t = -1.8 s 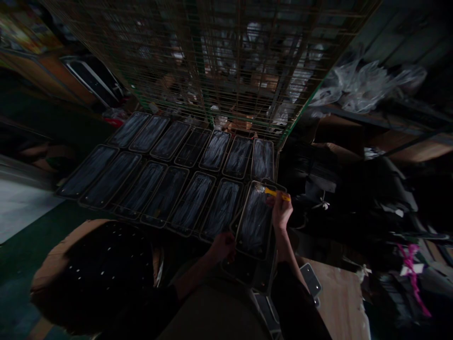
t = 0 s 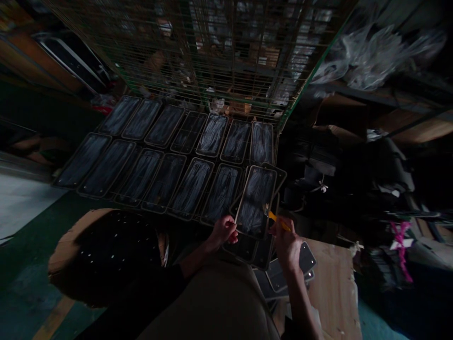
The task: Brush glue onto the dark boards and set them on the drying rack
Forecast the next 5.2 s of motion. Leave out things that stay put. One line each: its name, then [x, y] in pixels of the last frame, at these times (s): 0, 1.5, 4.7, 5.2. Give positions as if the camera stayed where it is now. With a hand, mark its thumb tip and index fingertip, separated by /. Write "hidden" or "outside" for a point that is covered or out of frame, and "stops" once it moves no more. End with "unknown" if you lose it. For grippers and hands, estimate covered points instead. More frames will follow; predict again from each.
yellow-handled glue brush: [277, 219] [263, 222] outside outside
dark rounded board with tan edge: [256, 201] [257, 199] [192, 189] [192, 189]
right hand: [278, 223]/[277, 220] [267, 218]/[265, 217] outside unknown

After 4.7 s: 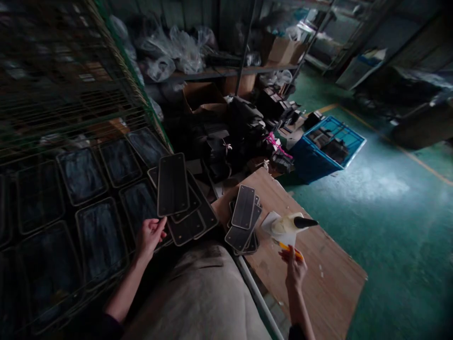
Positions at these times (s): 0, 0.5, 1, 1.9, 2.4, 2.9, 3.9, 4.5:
yellow-handled glue brush: [287, 249] [285, 239] [284, 232] [288, 239] [253, 215] [197, 176] [174, 199] [163, 187]
dark rounded board with tan edge: hidden [178, 182] [176, 181] [179, 182] [175, 188] [168, 191] stops

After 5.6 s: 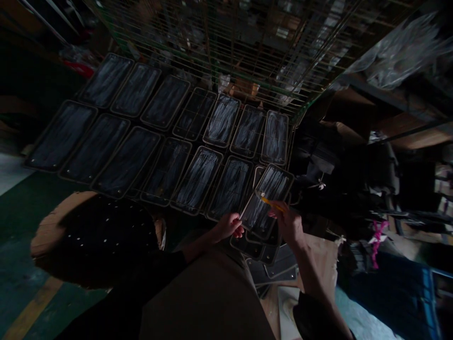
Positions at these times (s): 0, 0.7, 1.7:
yellow-handled glue brush: [272, 203] [300, 191] [281, 228]
right hand: [273, 208]/[269, 202] [308, 196]/[303, 190] [287, 239]/[278, 228]

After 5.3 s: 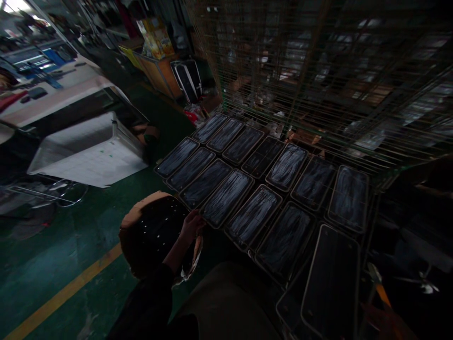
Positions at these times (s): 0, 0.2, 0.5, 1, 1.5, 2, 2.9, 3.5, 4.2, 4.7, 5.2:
yellow-handled glue brush: hidden [364, 279] [252, 235] [227, 215] [234, 205] [236, 199] [320, 254] [380, 271] outside [405, 296] [394, 277]
dark rounded board with tan edge: [332, 281] [332, 281] [332, 281] [332, 281] [332, 281] [332, 281] [332, 281] [341, 288] stops
left hand: [203, 212]/[202, 211] [203, 215]/[202, 216] [207, 223]/[208, 224] [211, 223]/[211, 225] [211, 223]/[211, 226] [210, 223]/[212, 226] [240, 253]/[234, 259] [318, 317]/[305, 314] [318, 314]/[307, 310] stops

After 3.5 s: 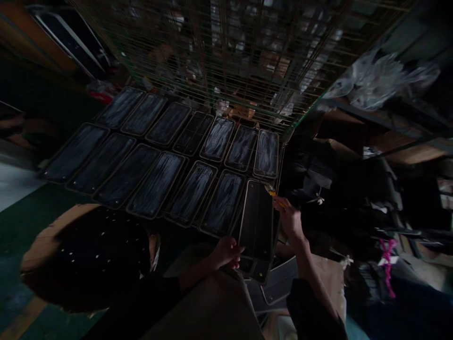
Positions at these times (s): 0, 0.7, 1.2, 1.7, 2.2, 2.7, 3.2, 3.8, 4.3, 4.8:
yellow-handled glue brush: [276, 196] [277, 262] [286, 206] [279, 196] [265, 247] [266, 211] [260, 201] [260, 238] [264, 246] [280, 252]
right hand: [277, 204]/[274, 198] [284, 267]/[276, 261] [291, 205]/[288, 203] [283, 199]/[279, 196] [269, 254]/[263, 248] [272, 208]/[269, 208] [262, 207]/[259, 203] [267, 233]/[264, 233] [272, 240]/[269, 241] [289, 247]/[286, 247]

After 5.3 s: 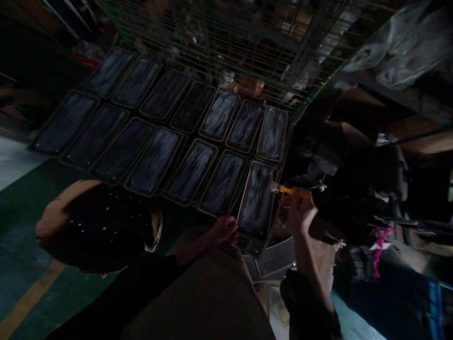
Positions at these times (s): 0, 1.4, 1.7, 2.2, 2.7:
yellow-handled glue brush: [290, 191] [276, 210] [278, 184] [277, 192] [271, 251]
right hand: [295, 192]/[293, 192] [286, 210]/[284, 210] [281, 186]/[277, 183] [279, 198]/[277, 193] [276, 256]/[272, 253]

